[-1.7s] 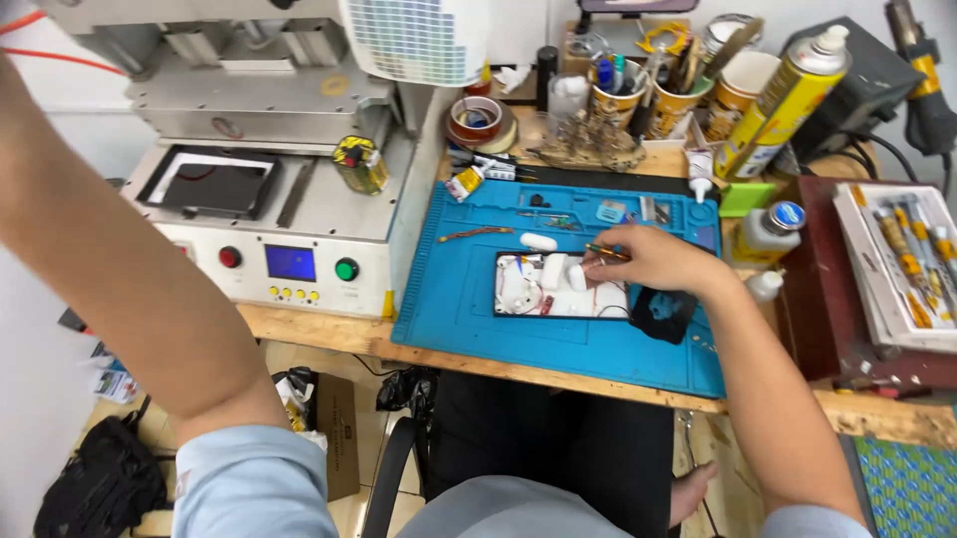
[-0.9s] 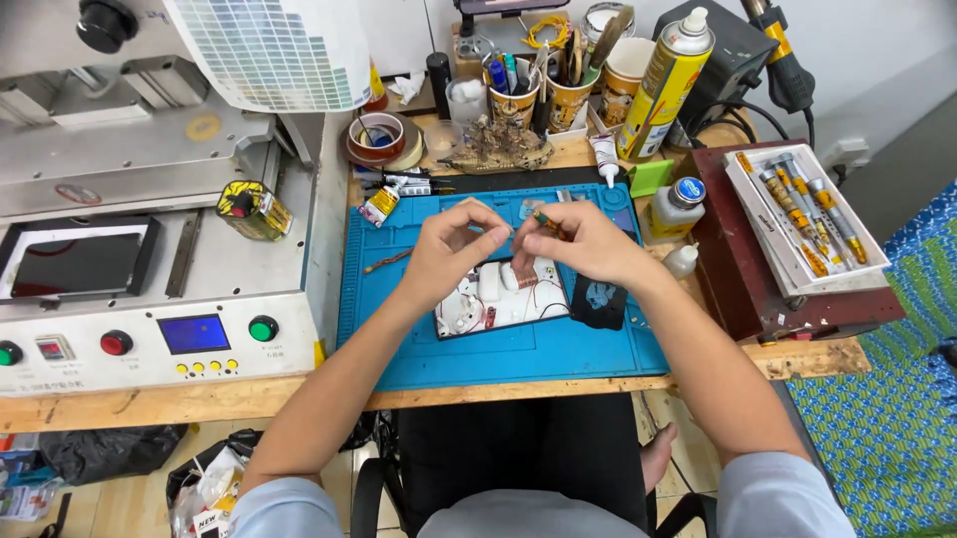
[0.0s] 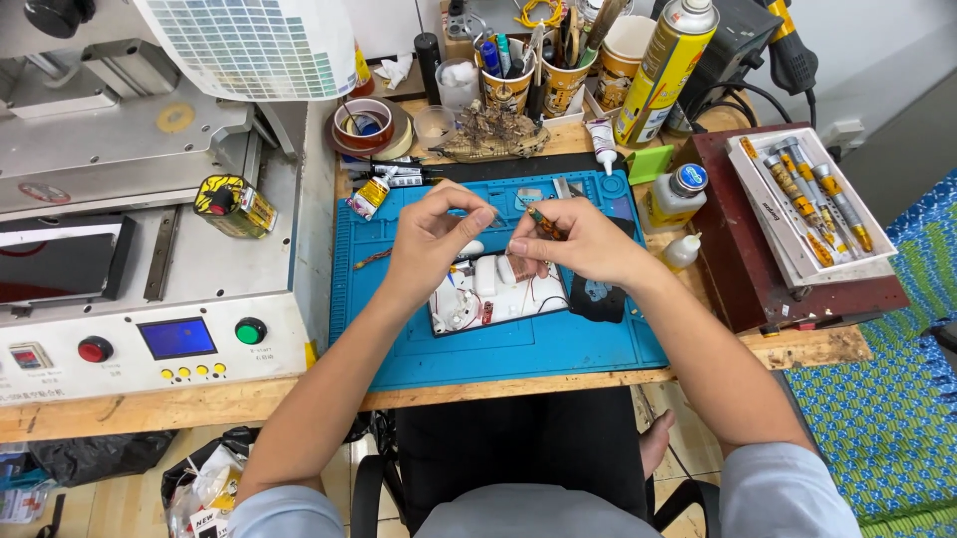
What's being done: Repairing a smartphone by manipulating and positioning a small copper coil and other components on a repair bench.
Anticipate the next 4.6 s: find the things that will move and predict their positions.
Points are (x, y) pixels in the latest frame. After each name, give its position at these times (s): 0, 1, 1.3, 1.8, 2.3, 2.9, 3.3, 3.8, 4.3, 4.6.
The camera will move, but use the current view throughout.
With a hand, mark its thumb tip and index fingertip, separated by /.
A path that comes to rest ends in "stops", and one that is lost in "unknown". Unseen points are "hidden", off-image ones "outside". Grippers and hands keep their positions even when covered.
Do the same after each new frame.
orange and black precision knife: (547, 226) (546, 225) (546, 228) (548, 225) (549, 227) (553, 222) (552, 222) (552, 220) (557, 213) (561, 208)
left hand: (490, 210)/(494, 208) (513, 236)/(511, 228) (507, 230)/(506, 226) (492, 215)/(493, 220) (483, 208)/(484, 216) (458, 198)/(472, 181) (501, 226)/(500, 213) (495, 216)/(496, 204) (509, 232)/(509, 222) (511, 234)/(509, 223)
right hand: (509, 249)/(509, 254) (513, 246)/(509, 249) (511, 248)/(510, 254) (513, 248)/(513, 254) (514, 247)/(515, 255) (516, 243)/(518, 250) (515, 243)/(517, 247) (516, 241)/(516, 246) (516, 237)/(512, 223) (517, 238)/(517, 217)

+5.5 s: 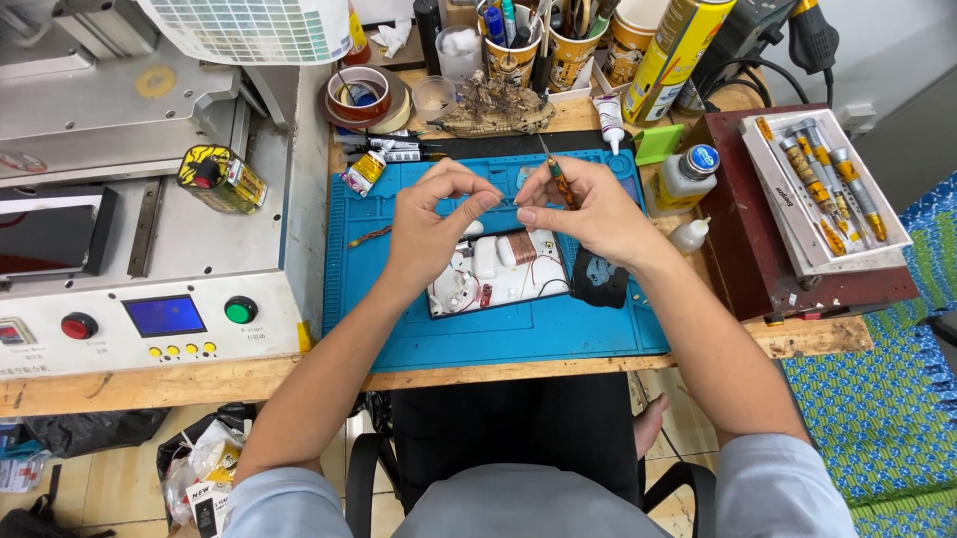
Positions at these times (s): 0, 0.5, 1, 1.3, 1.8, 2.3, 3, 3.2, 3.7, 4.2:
orange and black precision knife: (565, 188) (570, 186) (569, 185) (565, 188) (564, 190) (563, 191) (570, 187) (587, 172) (601, 177) (601, 167)
left hand: (498, 193)/(499, 193) (486, 181)/(487, 171) (491, 187)/(497, 180) (493, 195)/(498, 188) (498, 199)/(502, 199) (490, 193)/(496, 198) (453, 161)/(475, 164) (463, 186)/(474, 174) (540, 505)/(599, 492) (607, 311)/(611, 261)
right hand: (519, 216)/(519, 195) (524, 211)/(525, 192) (530, 208)/(527, 194) (532, 216)/(529, 204) (532, 217)/(528, 205) (529, 219)/(525, 207) (533, 207)/(532, 196) (544, 183)/(560, 173) (566, 154)/(576, 142) (565, 158)/(576, 142)

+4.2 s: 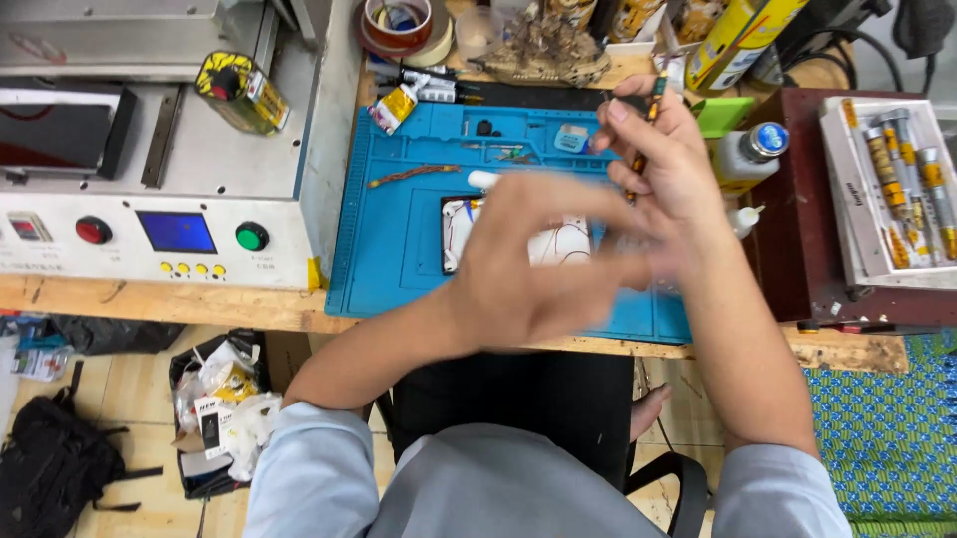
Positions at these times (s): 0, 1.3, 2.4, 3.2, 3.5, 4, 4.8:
orange and black precision knife: (648, 129) (575, 138) (581, 178) stops
left hand: (630, 285)/(645, 230) (518, 116)/(526, 123) (555, 146)/(559, 130) (582, 193)/(585, 185) (584, 227)/(590, 208) (612, 277)/(620, 255) (615, 282)/(623, 276)
right hand: (609, 113)/(625, 96) (576, 141)/(563, 118) (560, 150)/(558, 146) (669, 295)/(664, 300) (678, 302)/(674, 303) (641, 286)/(642, 290) (634, 289)/(632, 292)

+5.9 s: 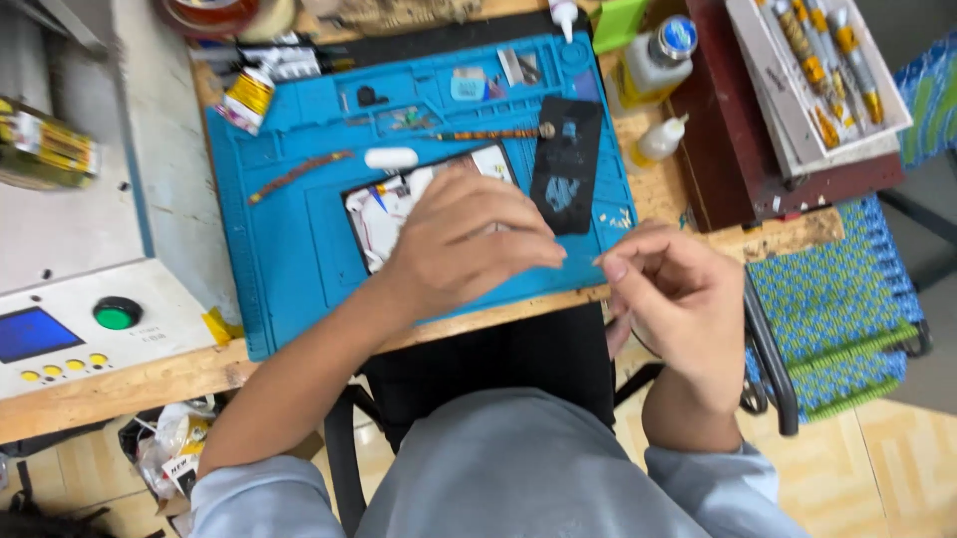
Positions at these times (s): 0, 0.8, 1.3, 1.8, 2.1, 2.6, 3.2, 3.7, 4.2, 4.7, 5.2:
white earbud case wound with copper wire: (464, 176) (464, 176) (466, 177) (464, 138) (408, 110) (395, 129) (404, 139) (406, 142) (386, 119) (390, 146) (407, 169)
left hand: (555, 258)/(564, 251) (486, 199)/(472, 143) (483, 197)/(471, 137) (487, 153)/(483, 88) (453, 136)/(431, 58) (441, 187)/(424, 109) (435, 180)/(436, 111) (437, 188)/(412, 85) (428, 195)/(407, 85) (441, 220)/(366, 95) (451, 241)/(400, 129)
right hand: (614, 258)/(607, 261) (602, 216)/(603, 216) (601, 217)/(604, 216) (611, 177)/(604, 170) (546, 68)/(540, 60) (518, 129)/(517, 122) (495, 105)/(493, 102) (489, 131)/(483, 128) (472, 162)/(473, 155) (488, 213)/(490, 203) (502, 240)/(497, 219)

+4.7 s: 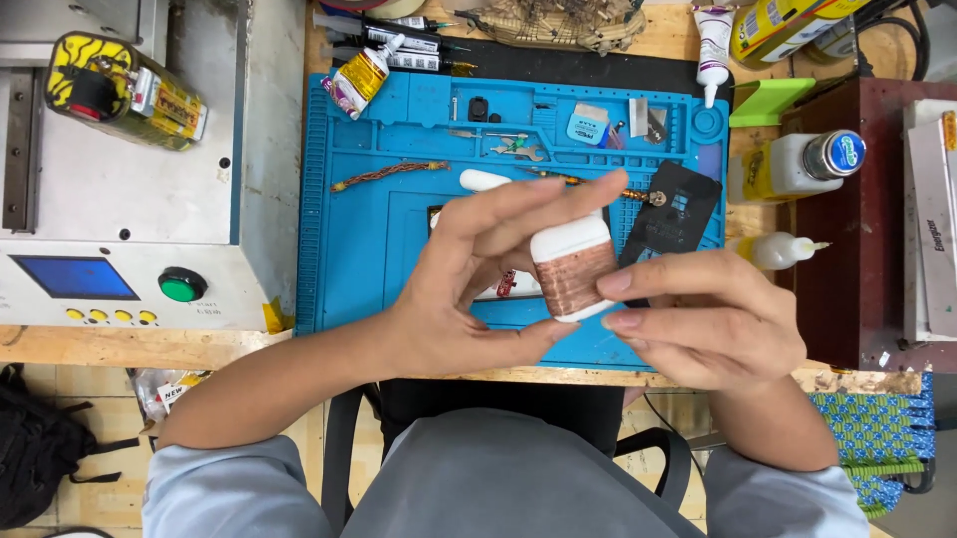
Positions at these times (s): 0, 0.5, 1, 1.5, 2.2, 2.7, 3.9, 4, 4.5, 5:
white earbud case wound with copper wire: (576, 269) (585, 299) (582, 307) (567, 305) (557, 297) (577, 298) (588, 271) (593, 281) (596, 291) (598, 303)
left hand: (575, 328)/(559, 196) (577, 351)/(589, 249) (573, 360)/(589, 257) (580, 343)/(569, 277) (579, 353)/(571, 286) (570, 332)/(576, 295) (564, 315)/(570, 259) (570, 330)/(576, 275) (576, 339)/(580, 290) (581, 360)/(575, 279)
right hand: (618, 323)/(626, 317) (624, 356)/(633, 340) (632, 360)/(635, 340) (651, 332)/(652, 315) (638, 324)/(640, 306) (672, 312)/(672, 304) (675, 305)/(652, 285) (678, 316)/(660, 298) (669, 327)/(663, 314) (659, 335)/(650, 325)

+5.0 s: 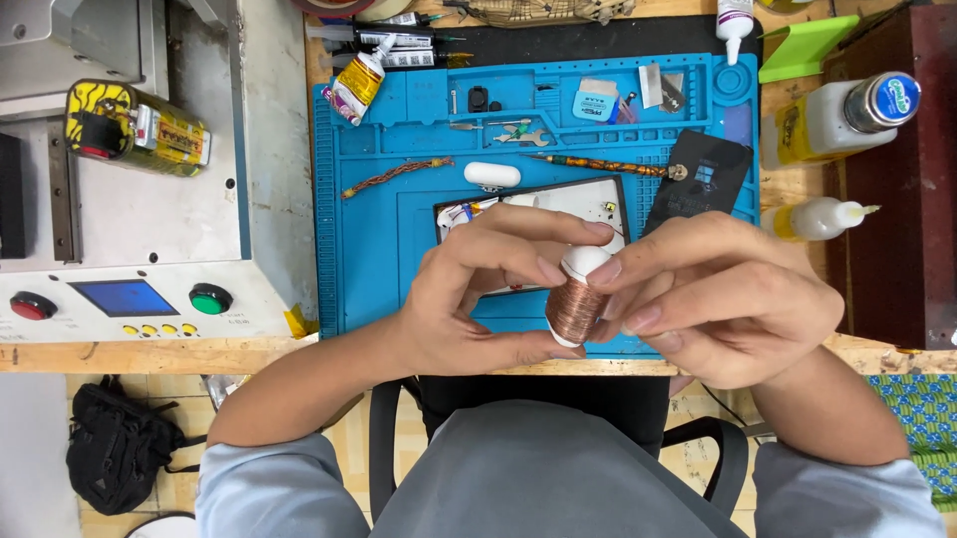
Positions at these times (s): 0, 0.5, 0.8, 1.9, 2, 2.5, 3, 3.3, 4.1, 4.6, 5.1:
white earbud case wound with copper wire: (579, 296) (563, 309) (562, 304) (560, 284) (560, 284) (559, 281) (559, 281) (557, 281) stops
left hand: (566, 356)/(545, 274) (565, 348)/(563, 258) (570, 350)/(566, 252) (565, 326)/(575, 229) (564, 324)/(574, 229) (563, 323)/(574, 228) (564, 325)/(572, 230) (561, 326)/(573, 232) (545, 314)/(569, 232) (551, 316)/(570, 229) (558, 316)/(565, 232)
right hand: (651, 326)/(640, 316) (638, 364)/(633, 341) (654, 364)/(643, 343) (646, 347)/(614, 330) (645, 346)/(613, 330) (641, 342)/(608, 328) (638, 335)/(608, 325) (633, 335)/(608, 324) (629, 333)/(604, 325) (627, 331)/(604, 324) (623, 335)/(597, 321)

